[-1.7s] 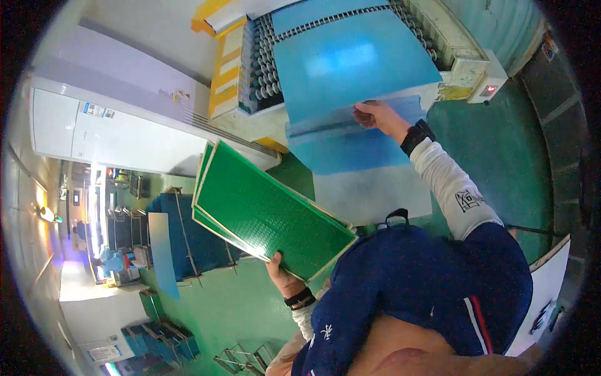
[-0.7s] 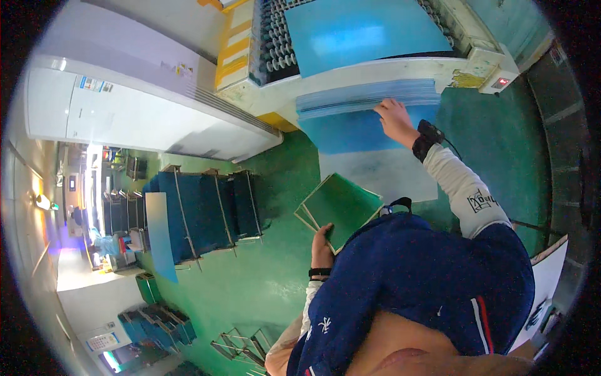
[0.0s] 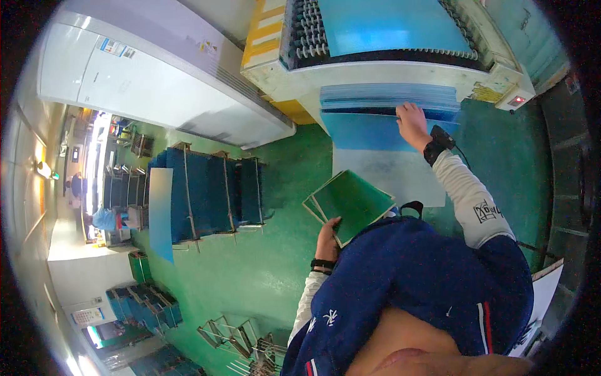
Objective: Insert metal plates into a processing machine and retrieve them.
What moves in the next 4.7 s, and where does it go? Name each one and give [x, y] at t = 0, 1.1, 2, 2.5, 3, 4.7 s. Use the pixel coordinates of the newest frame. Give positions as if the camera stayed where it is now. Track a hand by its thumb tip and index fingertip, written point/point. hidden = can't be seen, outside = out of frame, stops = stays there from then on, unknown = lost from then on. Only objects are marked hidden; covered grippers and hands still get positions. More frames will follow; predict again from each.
bunch of green circuit boards: [349, 204] [351, 206] [350, 200] [350, 204] [360, 204] [330, 195]
thin blue plate: [383, 132] [383, 132] [404, 69] [396, 76] [407, 70] [386, 55]
left hand: [338, 218]/[341, 219] [340, 219]/[342, 219] [341, 215]/[344, 211] [341, 226]/[343, 217] [356, 219]/[357, 211] [346, 215]/[344, 201]
right hand: [401, 120]/[401, 115] [401, 122]/[397, 116] [449, 118]/[447, 110] [420, 130]/[422, 119] [435, 110]/[432, 109] [404, 96]/[402, 86]

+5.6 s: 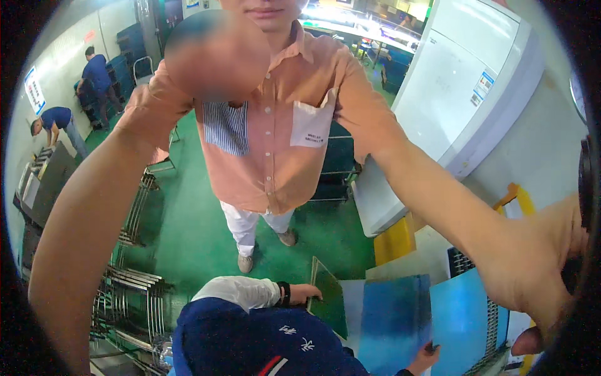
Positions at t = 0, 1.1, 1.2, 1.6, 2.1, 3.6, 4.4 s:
bunch of green circuit boards: [329, 296] [318, 308] [317, 308] [320, 309] [318, 310] [320, 307] [316, 310]
thin blue plate: [460, 321] [457, 328] [459, 325] [466, 321] [465, 326] [477, 319] [482, 318]
left hand: [307, 303]/[322, 299] [298, 306]/[306, 303] [294, 313]/[307, 309] [298, 313]/[310, 308] [298, 314]/[309, 310] [299, 315]/[304, 315] [293, 315]/[306, 311]
right hand: [430, 342]/[436, 340] [427, 346]/[425, 345] [423, 348]/[424, 347] [443, 343]/[437, 340] [444, 344]/[440, 340] [446, 345]/[445, 338] [454, 329]/[464, 326]

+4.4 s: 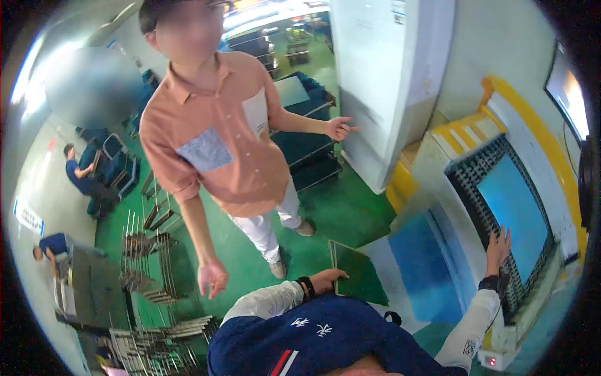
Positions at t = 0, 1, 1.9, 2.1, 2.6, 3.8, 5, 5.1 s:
thin blue plate: [516, 211] [522, 210] [529, 201] stops
thin blue plate: hidden hidden hidden hidden hidden [407, 317] [404, 287] [404, 285]
left hand: [338, 287]/[348, 278] [337, 286]/[341, 281] [347, 283]/[351, 282] [347, 289]/[353, 285] [339, 275]/[341, 275] [347, 260]/[346, 260] [353, 272]/[356, 272] [354, 270]/[357, 271]
right hand: [495, 234]/[503, 226] [500, 223]/[507, 217] [442, 279]/[455, 269] [436, 289]/[449, 279] [423, 290]/[438, 279] [392, 299]/[394, 298] [398, 298]/[398, 299] [398, 298]/[398, 300]

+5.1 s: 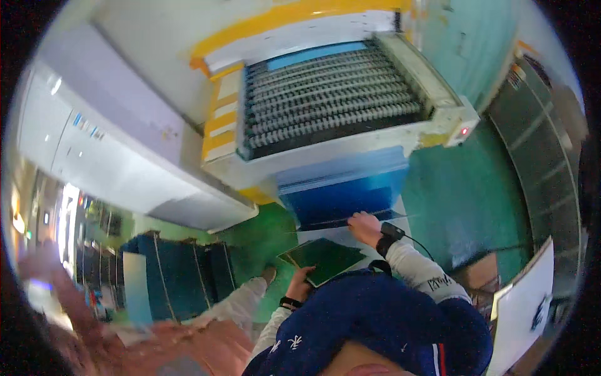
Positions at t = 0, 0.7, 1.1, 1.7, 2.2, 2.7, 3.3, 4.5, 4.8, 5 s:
bunch of green circuit boards: [323, 258] [317, 266] [316, 270] [321, 267] [321, 266] [321, 268] [323, 267] [316, 259] [308, 261] [309, 264]
thin blue plate: [342, 221] [334, 237] [332, 240] [329, 241] [331, 239] [331, 239] [329, 242] [338, 100] [328, 81] [313, 82]
left hand: [311, 268]/[313, 264] [317, 289]/[314, 272] [318, 292]/[315, 278] [322, 289]/[320, 277] [326, 283]/[323, 275] [325, 290]/[321, 278] [325, 288]/[321, 277] [307, 268]/[312, 264] [310, 277]/[308, 271] [317, 284]/[307, 274]
right hand: [353, 230]/[355, 230] [355, 220]/[359, 218] [354, 220]/[357, 216] [351, 220]/[353, 215] [354, 219]/[357, 214] [354, 218]/[356, 212] [352, 219]/[355, 214] [372, 126]/[372, 119] [355, 95]/[354, 94] [338, 104]/[335, 107]

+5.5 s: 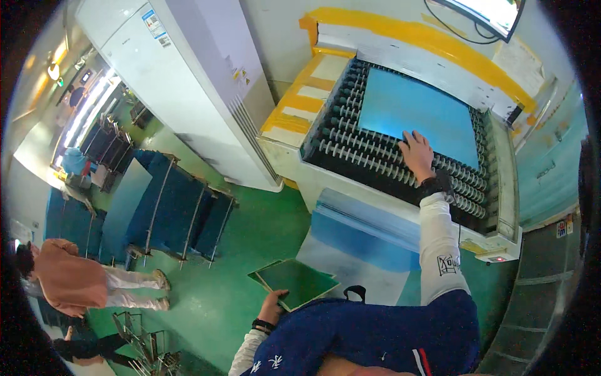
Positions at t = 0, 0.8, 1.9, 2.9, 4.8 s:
bunch of green circuit boards: [295, 283] [299, 283] [292, 296] [297, 287] [300, 295]
thin blue plate: hidden hidden [345, 253] [338, 260] [425, 156]
left hand: [284, 293]/[287, 292] [293, 301]/[292, 290] [284, 309]/[286, 301] [293, 303]/[294, 292] [289, 307]/[292, 302]
right hand: [402, 145]/[407, 133] [394, 189]/[395, 179] [363, 269]/[362, 253] [369, 256]/[373, 249] [416, 192]/[422, 180]

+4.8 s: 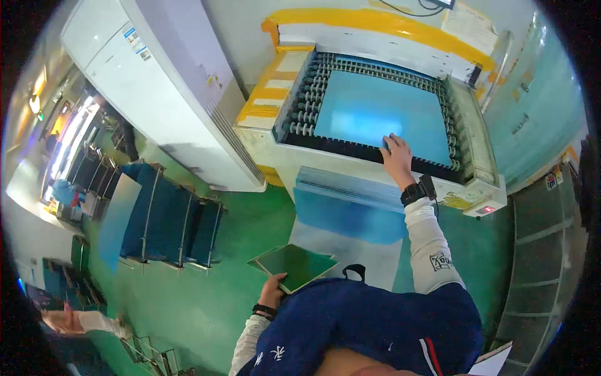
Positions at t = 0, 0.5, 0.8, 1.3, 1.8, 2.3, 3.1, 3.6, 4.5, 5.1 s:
bunch of green circuit boards: [294, 266] [293, 270] [290, 265] [282, 256] [266, 252] [281, 255] [257, 254] [258, 282] [264, 283] [269, 280]
thin blue plate: [383, 115] [383, 105] [376, 88] stops
left hand: [285, 280]/[288, 275] [285, 282]/[286, 279] [285, 277]/[287, 273] [283, 273]/[287, 271] [272, 291]/[270, 281] [281, 299]/[278, 281] [258, 273]/[262, 268] [265, 296]/[259, 288] [268, 291]/[269, 287] [274, 288]/[274, 286]
right hand: [383, 149]/[387, 138] [386, 133]/[389, 124] [379, 144]/[381, 134] [370, 219]/[370, 206] [369, 232]/[367, 216] [372, 230]/[369, 214] [371, 232]/[367, 216] [374, 224]/[370, 207] [375, 217]/[375, 201] [373, 224]/[373, 215]

